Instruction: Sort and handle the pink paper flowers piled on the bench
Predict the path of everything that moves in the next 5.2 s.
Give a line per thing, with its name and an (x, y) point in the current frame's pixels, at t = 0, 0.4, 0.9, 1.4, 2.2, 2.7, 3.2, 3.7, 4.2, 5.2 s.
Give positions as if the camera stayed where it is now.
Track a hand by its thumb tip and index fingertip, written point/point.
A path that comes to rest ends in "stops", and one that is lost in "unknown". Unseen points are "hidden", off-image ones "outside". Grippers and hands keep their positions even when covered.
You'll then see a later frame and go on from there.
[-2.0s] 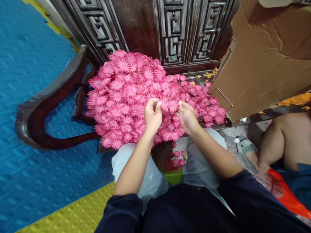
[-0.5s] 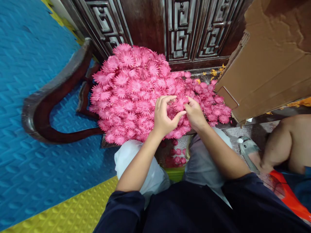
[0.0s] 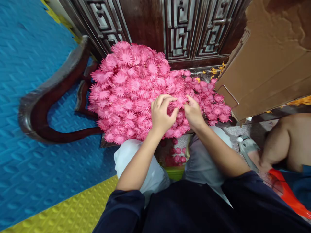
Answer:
pink paper flower stack: (180, 101) (178, 101) (174, 104) (184, 106) (171, 101) (173, 104) (167, 108) (175, 104) (170, 103) (172, 105)
pink paper flower: hidden hidden hidden hidden hidden (139, 83) (131, 75) hidden hidden hidden
left hand: (177, 107)/(177, 101) (174, 106)/(177, 102) (173, 103)/(170, 105) (181, 110)/(179, 114) (170, 101)/(166, 104) (144, 80)/(143, 80) (131, 75)/(130, 75) (176, 105)/(174, 101) (166, 102)/(165, 100) (172, 105)/(173, 106)
right hand: (179, 100)/(181, 103) (179, 102)/(180, 105) (173, 104)/(182, 109) (189, 95)/(192, 97) (174, 103)/(174, 100) (176, 100)/(176, 101) (171, 105)/(170, 106) (177, 101)/(175, 97) (171, 106)/(174, 106) (170, 106)/(174, 108)

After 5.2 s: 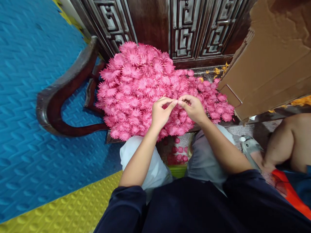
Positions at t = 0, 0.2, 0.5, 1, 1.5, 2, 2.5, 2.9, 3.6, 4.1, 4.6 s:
left hand: (177, 102)/(177, 102) (176, 102)/(176, 103) (174, 102)/(173, 104) (130, 86)/(136, 92) (173, 98)/(171, 97) (180, 103)/(178, 103) (175, 103)/(174, 107) (174, 103)/(174, 104) (175, 100)/(177, 101) (177, 100)/(176, 100) (178, 101)/(171, 103)
right hand: (175, 102)/(178, 104) (175, 103)/(177, 105) (176, 105)/(177, 106) (182, 97)/(185, 102) (179, 100)/(180, 101) (180, 103)/(180, 104) (175, 103)/(177, 105) (177, 102)/(178, 104) (180, 101)/(181, 103) (179, 102)/(180, 103) (176, 103)/(179, 100)

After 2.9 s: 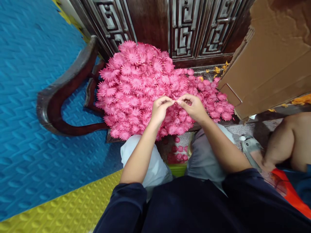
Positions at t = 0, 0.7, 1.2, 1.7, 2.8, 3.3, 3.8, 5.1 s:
pink paper flower stack: (175, 102) (177, 100) (177, 100) (176, 100) (179, 100) (177, 94) (175, 98) (182, 92)
left hand: (173, 102)/(173, 103) (174, 99)/(176, 100) (176, 99)/(175, 100) (177, 100)/(171, 103) (180, 102)/(177, 102) (151, 84)/(150, 91) (166, 94)/(162, 92) (144, 86)/(148, 92)
right hand: (176, 101)/(177, 104) (179, 100)/(180, 102) (178, 101)/(179, 102) (175, 102)/(178, 100) (180, 98)/(181, 98) (183, 95)/(185, 96) (179, 98)/(180, 98) (190, 90)/(189, 94)

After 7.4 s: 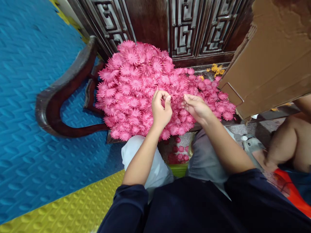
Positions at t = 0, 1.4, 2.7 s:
pink paper flower stack: (179, 98) (178, 101) (179, 111)
left hand: (172, 94)/(170, 100) (180, 99)/(178, 101) (177, 134)/(176, 124)
right hand: (183, 97)/(183, 98) (179, 101)/(179, 101) (184, 105)/(182, 105)

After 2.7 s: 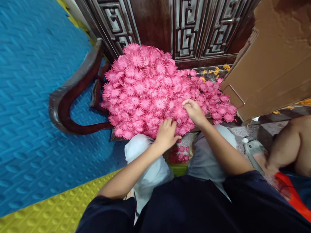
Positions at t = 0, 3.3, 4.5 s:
left hand: (178, 134)/(177, 125) (147, 26)/(145, 42) (175, 133)/(172, 130)

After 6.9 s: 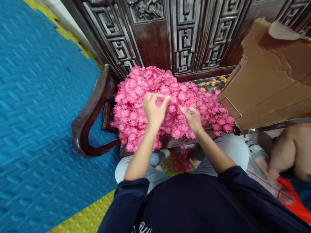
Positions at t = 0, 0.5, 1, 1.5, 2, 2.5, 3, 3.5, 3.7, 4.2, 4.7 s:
small cluster of pink paper flowers: (183, 107) (179, 114) (178, 117) (181, 120) (184, 120) (183, 122) (180, 126) (179, 126) (179, 127) (182, 127) (197, 129)
left hand: (168, 95)/(163, 95) (180, 113)/(177, 115) (177, 115)/(173, 115) (176, 119)/(178, 117) (184, 125)/(179, 118) (179, 121)/(180, 120) (177, 122)/(176, 122) (176, 123)/(175, 125) (173, 123)/(173, 124) (178, 125)/(178, 121) (191, 129)/(189, 120)
right hand: (181, 109)/(183, 113) (177, 115)/(177, 110) (180, 119)/(180, 115) (184, 118)/(184, 119) (187, 116)/(185, 117) (184, 122)/(185, 116) (180, 124)/(186, 124) (181, 123)/(181, 126) (182, 125)/(182, 129) (184, 126)/(184, 129) (203, 127)/(201, 130)

